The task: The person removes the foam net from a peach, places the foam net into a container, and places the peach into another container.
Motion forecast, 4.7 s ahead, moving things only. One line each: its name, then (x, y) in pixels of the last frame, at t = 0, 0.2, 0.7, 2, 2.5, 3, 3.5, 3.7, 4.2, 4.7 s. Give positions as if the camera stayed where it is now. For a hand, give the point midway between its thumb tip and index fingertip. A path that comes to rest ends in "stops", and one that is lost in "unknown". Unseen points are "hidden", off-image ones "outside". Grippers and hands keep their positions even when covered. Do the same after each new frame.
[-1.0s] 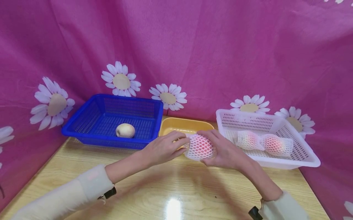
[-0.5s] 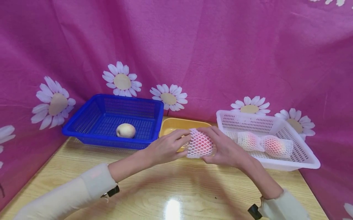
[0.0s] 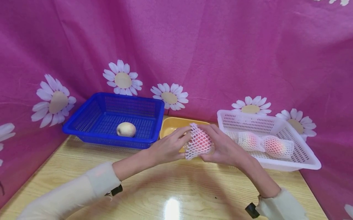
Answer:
red and yellow peach: (201, 142) (200, 142) (197, 141) (180, 133) (177, 134) (174, 133) (169, 131) (167, 130) (164, 128) (160, 126)
pale pink foam net: (197, 142) (196, 142) (194, 141) (196, 134) (195, 135) (193, 136) (192, 139) stops
left hand: (195, 143) (196, 143) (195, 143) (183, 134) (178, 134) (176, 134) (171, 132) (169, 131) (166, 129) (163, 128)
right hand: (199, 140) (198, 139) (195, 138) (198, 130) (198, 129) (201, 131) (201, 134) (199, 137) (196, 136) (197, 135)

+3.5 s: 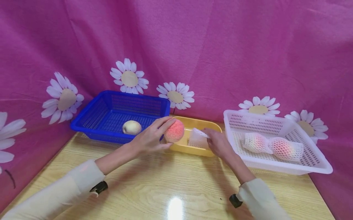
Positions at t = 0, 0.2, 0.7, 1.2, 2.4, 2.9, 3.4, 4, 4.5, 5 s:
red and yellow peach: (174, 131) (173, 129) (169, 127) (166, 126) (154, 122) (150, 121) stops
left hand: (176, 132) (175, 130) (171, 128) (168, 127) (156, 123) (153, 121) stops
right hand: (206, 134) (205, 137) (201, 136) (202, 135) (202, 139) (199, 138) (194, 130) (181, 127) (173, 130) (167, 133)

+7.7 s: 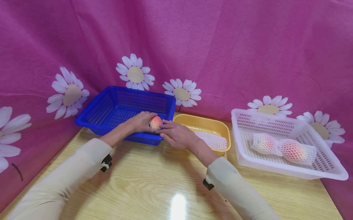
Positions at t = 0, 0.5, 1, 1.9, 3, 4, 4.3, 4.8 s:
left hand: (160, 122) (161, 125) (161, 126) (159, 126) (163, 115) (182, 117) (187, 119) (193, 125)
right hand: (162, 132) (162, 133) (161, 133) (162, 132) (164, 130) (187, 121) (195, 120) (207, 122)

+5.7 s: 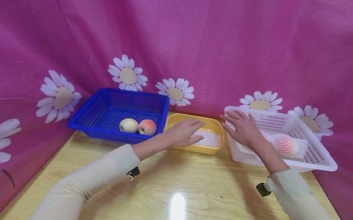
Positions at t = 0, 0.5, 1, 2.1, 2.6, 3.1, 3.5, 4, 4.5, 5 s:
peach in white foam net: (265, 137) hidden hidden (254, 137) stops
left hand: (205, 130) (215, 134) (222, 137) (235, 144) (241, 147) (243, 150) stops
right hand: (221, 121) (229, 123) (235, 124) (247, 135) (249, 136) stops

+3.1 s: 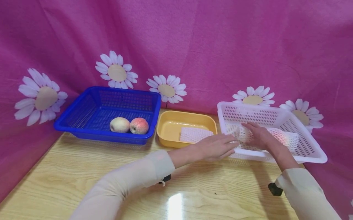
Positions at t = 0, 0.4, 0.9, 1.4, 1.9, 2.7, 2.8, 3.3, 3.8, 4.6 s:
peach in white foam net: (247, 134) (247, 134) (247, 134) (247, 134) (248, 134) (250, 129) (250, 127) (249, 124) (249, 121) (245, 115)
right hand: (243, 133) (243, 133) (243, 132) (242, 133) (243, 133) (246, 128) (246, 127) (245, 124) (245, 121) (241, 115)

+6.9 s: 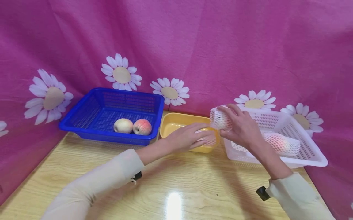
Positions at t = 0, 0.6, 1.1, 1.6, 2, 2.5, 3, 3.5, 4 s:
peach in white foam net: (222, 119) (213, 121) (207, 125) (204, 133) (201, 140) (199, 147) (195, 154) (191, 160) (188, 163)
left hand: (211, 137) (201, 134) (197, 136) (193, 142) (190, 148) (188, 155) (184, 161) (181, 166) (179, 168)
right hand: (220, 119) (211, 122) (206, 126) (202, 133) (198, 140) (197, 147) (193, 152) (189, 159) (186, 161)

